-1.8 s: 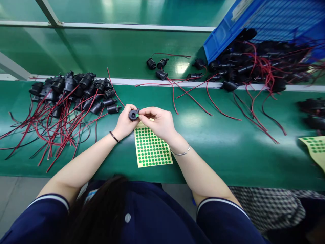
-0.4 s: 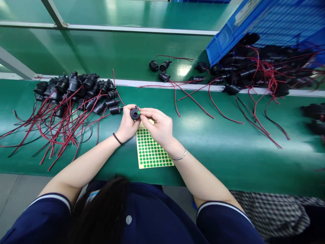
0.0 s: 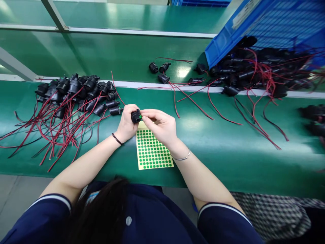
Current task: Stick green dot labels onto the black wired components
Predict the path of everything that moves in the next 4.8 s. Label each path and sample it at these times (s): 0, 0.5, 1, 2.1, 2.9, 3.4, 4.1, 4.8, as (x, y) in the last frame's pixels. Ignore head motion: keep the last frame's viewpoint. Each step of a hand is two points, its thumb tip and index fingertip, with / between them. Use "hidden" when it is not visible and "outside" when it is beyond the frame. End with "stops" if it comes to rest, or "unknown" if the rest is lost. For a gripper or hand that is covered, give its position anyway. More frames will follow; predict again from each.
black wired component: (136, 117) (138, 119) (138, 120) hidden (112, 98) stops
black wired component: (164, 79) (164, 79) (164, 79) (164, 79) (163, 79) (137, 94) (142, 115) (146, 118)
right hand: (143, 118)/(139, 118) (143, 120)/(141, 122) (143, 120)/(142, 121) (153, 107)/(152, 104) (162, 83)/(167, 79) (148, 105)/(147, 96) (158, 129)/(156, 130) (156, 132)/(155, 132)

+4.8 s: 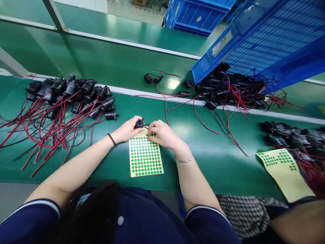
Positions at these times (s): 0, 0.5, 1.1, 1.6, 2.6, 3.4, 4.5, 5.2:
left hand: (143, 129)/(143, 122) (143, 130)/(144, 123) (144, 133)/(144, 127) (143, 133)/(144, 127) (141, 131)/(142, 126) (143, 130)/(140, 124) (144, 130)/(140, 124) (138, 125)/(141, 121)
right hand: (149, 137)/(148, 137) (148, 136)/(147, 137) (146, 130)/(147, 130) (147, 130)/(146, 130) (144, 131)/(145, 124) (144, 126)/(144, 123) (144, 126)/(144, 125) (144, 127)/(142, 128)

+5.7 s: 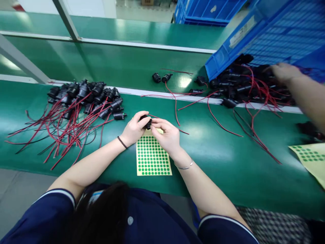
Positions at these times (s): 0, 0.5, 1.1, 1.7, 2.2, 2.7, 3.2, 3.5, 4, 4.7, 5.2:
black wired component: (146, 123) (128, 112) (107, 100) stops
black wired component: (166, 78) (166, 78) (165, 79) (152, 94) (148, 119) (149, 125) (149, 127) (138, 114) (149, 128) stops
yellow sheet of green dots: (153, 153) (153, 153) (153, 153) (153, 153) (150, 156) (148, 164) (147, 159) (148, 156) (149, 156) (150, 158) (150, 158)
right hand: (152, 126)/(150, 128) (165, 118)/(163, 116) (163, 85)/(165, 85) (158, 96)/(161, 99) (159, 138)/(157, 135) (156, 152)/(155, 141) (154, 146)/(153, 139) (161, 137)/(160, 137) (157, 141)/(155, 138) (155, 141)/(154, 139) (155, 140)/(155, 142)

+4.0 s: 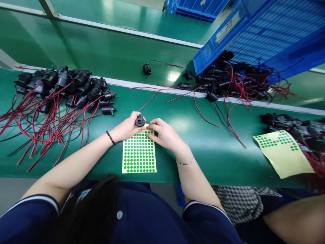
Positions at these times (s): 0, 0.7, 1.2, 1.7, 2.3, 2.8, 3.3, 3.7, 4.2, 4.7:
left hand: (145, 128)/(142, 118) (144, 129)/(141, 119) (143, 129)/(141, 119) (142, 128)/(140, 120) (142, 128)/(141, 120) (141, 129)/(143, 123) (140, 128)/(143, 122) (136, 125)/(142, 119) (140, 121)/(138, 115) (139, 121)/(139, 118)
right hand: (147, 134)/(146, 131) (145, 134)/(145, 132) (145, 133)/(146, 135) (145, 125)/(147, 124) (143, 125)/(147, 121) (144, 128)/(149, 123) (144, 127)/(147, 123) (142, 125)/(144, 121) (146, 122)/(142, 121) (146, 122)/(142, 123)

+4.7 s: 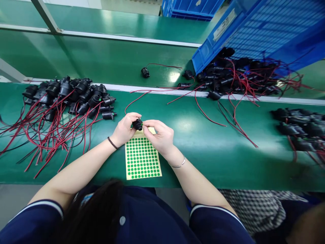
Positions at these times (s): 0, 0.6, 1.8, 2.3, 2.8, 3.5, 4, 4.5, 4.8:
black wired component: (138, 125) (139, 126) (141, 127) (141, 128) (140, 128) (137, 120) (123, 105) (54, 82) (89, 93)
left hand: (139, 124)/(139, 121) (135, 124)/(141, 123) (136, 125)/(143, 124) (137, 125)/(142, 126) (137, 125)/(143, 125) (144, 126)/(137, 117) (128, 106)/(126, 100) (60, 91)/(42, 74) (94, 96)/(88, 93)
right hand: (145, 126)/(141, 127) (145, 127)/(141, 129) (146, 128)/(142, 126) (146, 129)/(143, 128) (145, 128)/(143, 129) (149, 122)/(147, 120) (153, 119)/(152, 115) (150, 118)/(148, 115) (150, 95)/(148, 94)

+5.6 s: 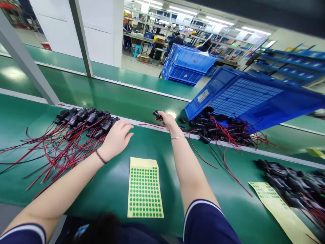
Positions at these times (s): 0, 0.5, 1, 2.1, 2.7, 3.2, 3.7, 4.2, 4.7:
black wired component: (158, 116) (142, 131) (142, 159) (137, 154) (137, 156) stops
left hand: (130, 134)/(132, 130) (145, 137)/(145, 131) (143, 166)/(144, 158) (140, 158)/(140, 150) (138, 159)/(140, 153) (136, 159)/(140, 152) (137, 158)/(140, 152) (138, 158)/(139, 151) (139, 158)/(141, 152)
right hand: (158, 111)/(155, 118) (153, 150)/(153, 148) (153, 172)/(150, 168) (144, 156)/(145, 158) (144, 157)/(144, 158) (144, 157)/(144, 159) (144, 158)/(143, 157) (140, 160)/(143, 153) (142, 159)/(145, 154)

